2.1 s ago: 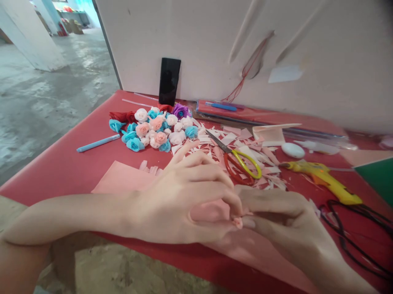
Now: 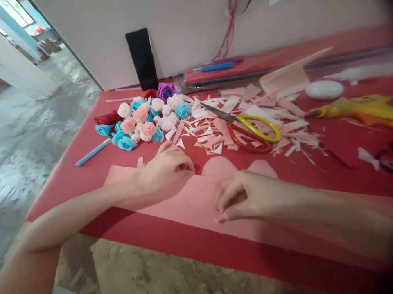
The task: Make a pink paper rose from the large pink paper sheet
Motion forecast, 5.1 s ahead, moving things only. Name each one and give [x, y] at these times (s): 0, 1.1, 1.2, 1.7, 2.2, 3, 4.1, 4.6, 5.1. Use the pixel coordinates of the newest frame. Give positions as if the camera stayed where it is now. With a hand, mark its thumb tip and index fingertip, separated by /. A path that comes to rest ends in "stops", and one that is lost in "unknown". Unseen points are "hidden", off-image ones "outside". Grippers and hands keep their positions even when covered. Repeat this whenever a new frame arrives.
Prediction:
pink paper rosebud on wire stem: [219, 218] [226, 193] [231, 191] [236, 182] [239, 201] [262, 253] [281, 151] [265, 202] [247, 204]
small pink paper petal: [186, 168] [203, 179] [217, 186] [228, 184] [234, 190] [250, 243] [247, 148] [215, 168] [215, 171]
left hand: [193, 171]/[191, 173] [202, 177]/[215, 179] [221, 192]/[223, 186] [238, 191]/[234, 191] [237, 208]/[235, 212] [252, 242]/[240, 239] [212, 187]/[250, 163] [216, 165]/[216, 162] [208, 160]/[216, 170]
right hand: [220, 219]/[221, 223] [223, 197]/[227, 208] [225, 198]/[230, 206] [227, 189]/[229, 191] [233, 212]/[236, 223] [253, 248]/[243, 255] [256, 162]/[264, 165] [247, 192]/[243, 202] [245, 196]/[233, 198]

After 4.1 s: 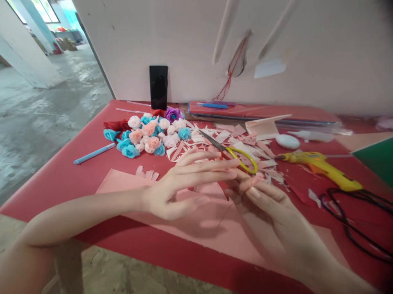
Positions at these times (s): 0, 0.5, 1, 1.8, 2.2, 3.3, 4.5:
pink paper rosebud on wire stem: [257, 180] [245, 213] [233, 215] [243, 219] [237, 224] [225, 226] [223, 229]
small pink paper petal: [236, 174] [214, 184] [213, 186] [237, 203] [234, 218] [226, 217] hidden
left hand: [209, 199]/[237, 185] [214, 182]/[215, 180] [208, 178]/[214, 186] [239, 201]/[240, 210] [241, 224]/[232, 224] [228, 213]/[217, 222] [230, 224]/[223, 226]
right hand: [241, 185]/[246, 188] [234, 206]/[231, 211] [231, 211]/[225, 207] [233, 217]/[227, 222] [227, 219]/[216, 216] [222, 218]/[214, 230] [225, 217]/[218, 241]

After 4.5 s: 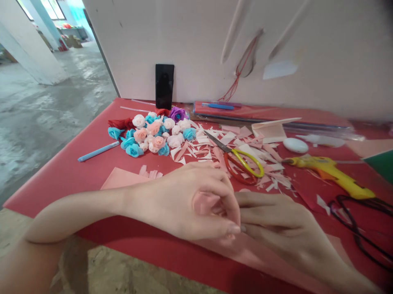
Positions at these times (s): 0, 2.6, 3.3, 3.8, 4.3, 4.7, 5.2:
pink paper rosebud on wire stem: [232, 234] hidden [266, 180] [249, 189] [243, 221] [243, 204] [241, 195]
small pink paper petal: hidden hidden [224, 170] [219, 176] [241, 199] [243, 198] [241, 190]

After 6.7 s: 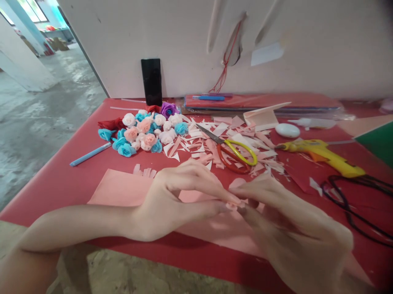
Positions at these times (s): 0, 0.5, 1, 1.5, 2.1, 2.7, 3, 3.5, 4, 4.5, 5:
pink paper rosebud on wire stem: [232, 207] [224, 186] [224, 185] [224, 185] [233, 178] [229, 186] [225, 186] [218, 192] [213, 203] [211, 201] [216, 198]
small pink paper petal: [236, 203] [224, 181] [224, 181] [223, 180] [227, 181] [225, 181] [223, 181] [222, 192] hidden hidden hidden
left hand: [234, 210]/[247, 212] [228, 191]/[223, 173] [228, 189]/[219, 173] [227, 191]/[220, 171] [218, 176]/[216, 161] [227, 195]/[226, 194] [225, 193]/[220, 194] [219, 201]/[215, 197] [214, 204]/[211, 206] [218, 204]/[213, 205] [226, 212]/[217, 204]
right hand: [233, 196]/[230, 197] [220, 189]/[223, 196] [219, 189]/[222, 198] [220, 190]/[222, 198] [224, 188]/[225, 182] [222, 194]/[224, 192] [215, 202]/[222, 195] [217, 196]/[232, 214] [221, 201]/[222, 224] [225, 206]/[223, 228] [226, 202]/[231, 227]

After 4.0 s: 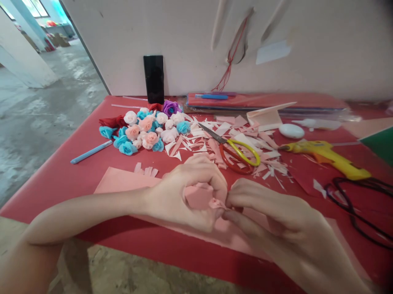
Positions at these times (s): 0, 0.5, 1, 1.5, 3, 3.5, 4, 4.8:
pink paper rosebud on wire stem: [216, 204] [215, 202] [220, 199] [219, 199] [214, 200] [215, 200] [212, 196] [230, 212]
left hand: [217, 205]/[215, 207] [221, 205]/[217, 205] [230, 213]/[221, 205] [223, 207]/[223, 201] [217, 205]/[219, 208] [216, 197]/[219, 205] [213, 195]/[216, 201] [231, 197]/[227, 214]
right hand: [224, 202]/[226, 225] [229, 208]/[227, 229] [229, 203]/[235, 228] [236, 211]/[219, 213] unknown

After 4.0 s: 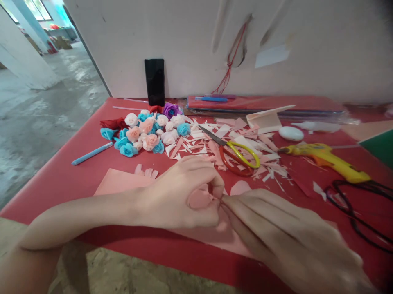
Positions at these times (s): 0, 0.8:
pink paper rosebud on wire stem: [212, 198] [230, 215]
left hand: [214, 198]/[216, 204] [231, 200]/[227, 216]
right hand: [249, 214]/[220, 214] [225, 199]/[230, 222]

